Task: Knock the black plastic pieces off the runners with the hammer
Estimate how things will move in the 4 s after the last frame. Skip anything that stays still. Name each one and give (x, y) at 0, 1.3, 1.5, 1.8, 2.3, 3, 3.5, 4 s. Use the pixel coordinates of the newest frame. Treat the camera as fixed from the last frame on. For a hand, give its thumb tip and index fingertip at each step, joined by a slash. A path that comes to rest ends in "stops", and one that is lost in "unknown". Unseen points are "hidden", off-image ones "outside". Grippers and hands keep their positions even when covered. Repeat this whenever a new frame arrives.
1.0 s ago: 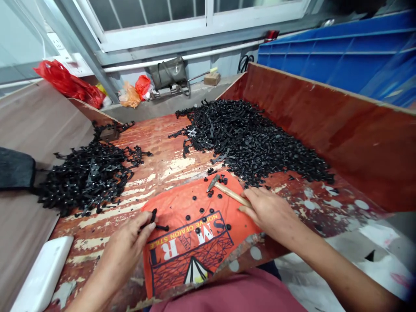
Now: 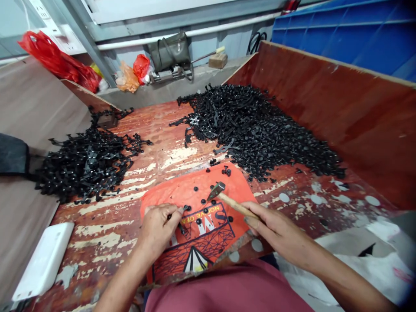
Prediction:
green-headed hammer with wooden handle: (238, 207) (222, 210) (225, 206) (218, 208) (216, 205) (239, 193) (239, 193) (236, 193)
black plastic runner piece: (180, 218) (183, 219) (182, 219) (182, 218) (182, 219) (184, 184) stops
left hand: (182, 208)/(171, 226) (184, 207)/(175, 225) (183, 208)/(175, 226) (183, 207)/(176, 226) (183, 207)/(178, 226) (192, 186)/(188, 193) stops
right hand: (244, 216)/(237, 217) (231, 215)/(216, 206) (233, 208)/(225, 213) (226, 214)/(211, 195) (221, 213)/(205, 194) (243, 197)/(230, 179) (244, 200)/(232, 182) (241, 199)/(228, 182)

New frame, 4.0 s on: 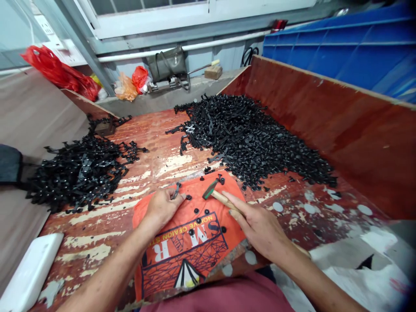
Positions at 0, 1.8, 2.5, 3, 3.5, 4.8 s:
green-headed hammer with wooden handle: (228, 203) (224, 198) (223, 199) (212, 200) (218, 196) (233, 205)
black plastic runner piece: (178, 192) (178, 191) (177, 192) (177, 193) (178, 192) (185, 204)
left hand: (183, 195)/(180, 202) (185, 195)/(181, 200) (185, 196)/(178, 204) (183, 196)/(180, 203) (183, 195)/(180, 203) (193, 206)/(186, 216)
right hand: (234, 208)/(221, 191) (229, 203)/(219, 185) (227, 204)/(217, 187) (215, 205)/(206, 188) (221, 201)/(212, 183) (237, 211)/(228, 192)

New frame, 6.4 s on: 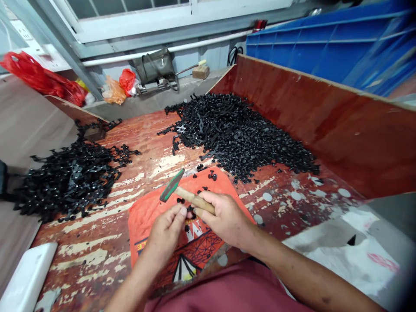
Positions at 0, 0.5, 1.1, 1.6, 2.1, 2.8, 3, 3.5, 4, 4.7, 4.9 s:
green-headed hammer with wooden handle: (196, 201) (227, 205) (222, 206) (213, 210) (214, 207) (200, 207) (211, 199) (203, 198) (222, 197) (207, 192) (206, 188)
black plastic runner piece: (185, 211) (179, 207) (182, 205) (179, 208) (179, 208) (184, 206) (189, 206) (175, 206) (176, 196) (177, 200) (178, 200)
left hand: (185, 207)/(188, 218) (186, 206)/(185, 217) (187, 205)/(184, 219) (185, 204)/(184, 213) (186, 206)/(183, 213) (186, 193)/(184, 187) (188, 204)/(183, 191) (182, 206)/(183, 202) (180, 190)/(177, 197) stops
right hand: (200, 209)/(201, 213) (231, 209)/(232, 214) (227, 208)/(215, 196) (218, 213)/(207, 197) (219, 212)/(208, 194) (200, 219)/(198, 215) (206, 212)/(207, 213) (200, 208)/(201, 210) (224, 200)/(213, 194) (211, 196)/(201, 183) (208, 195)/(199, 179)

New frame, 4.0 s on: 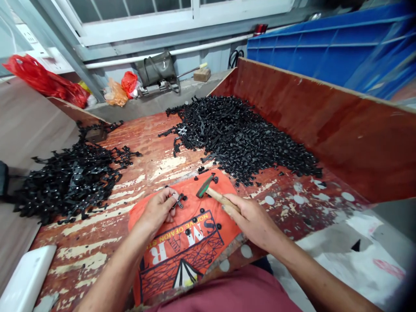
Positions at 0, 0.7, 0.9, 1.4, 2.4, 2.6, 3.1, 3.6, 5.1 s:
green-headed hammer with wooden handle: (224, 200) (208, 196) (207, 191) (205, 197) (225, 191) (222, 194) (218, 196) (201, 196) (217, 197)
black plastic runner piece: (177, 198) (178, 203) (178, 203) (180, 203) (170, 200) (178, 201) (179, 202) (178, 202) (182, 212)
left hand: (181, 193)/(178, 200) (181, 195)/(180, 201) (181, 195)/(180, 200) (181, 196)/(181, 202) (175, 193)/(172, 199) (182, 194)/(178, 200) (181, 195)/(179, 203) (180, 197)/(178, 200) (179, 209)/(184, 206)
right hand: (226, 204)/(214, 197) (212, 199)/(203, 186) (209, 198)/(200, 182) (209, 203)/(200, 187) (228, 195)/(218, 179) (224, 198)/(213, 183) (221, 198)/(212, 184) (208, 203)/(193, 187) (209, 206)/(205, 205)

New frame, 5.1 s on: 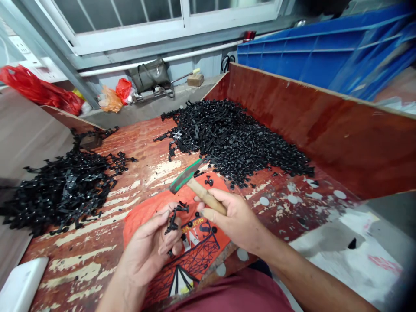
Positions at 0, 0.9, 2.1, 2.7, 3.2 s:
green-headed hammer with wooden handle: (209, 200) (200, 203) (206, 222) (249, 308) outside
black plastic runner piece: (175, 218) (180, 225) (162, 249) outside outside
left hand: (173, 214)/(178, 211) (180, 220)/(187, 214) (158, 242)/(171, 237) outside outside
right hand: (201, 210)/(198, 209) (184, 218)/(190, 213) (189, 246)/(196, 236) outside outside

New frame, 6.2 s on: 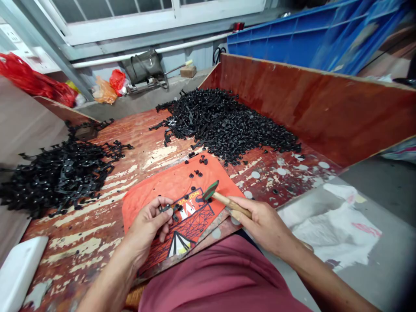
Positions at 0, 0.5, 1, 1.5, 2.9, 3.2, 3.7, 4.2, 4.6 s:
green-headed hammer with wooden handle: (231, 205) (231, 207) (207, 205) (206, 201) (173, 210) (202, 200) (215, 211) stops
black plastic runner piece: (168, 210) (170, 209) (170, 210) (169, 209) (116, 226) (155, 216) (168, 212) stops
left hand: (177, 208)/(174, 204) (178, 209)/(174, 206) (179, 209)/(174, 205) (178, 209)/(174, 204) (124, 224)/(118, 217) (163, 213)/(159, 209) (177, 210)/(171, 208) stops
right hand: (234, 211)/(221, 200) (231, 212)/(220, 200) (214, 210)/(197, 195) (211, 212)/(199, 191) (182, 211)/(180, 210) (201, 204)/(191, 194) (219, 215)/(209, 206) stops

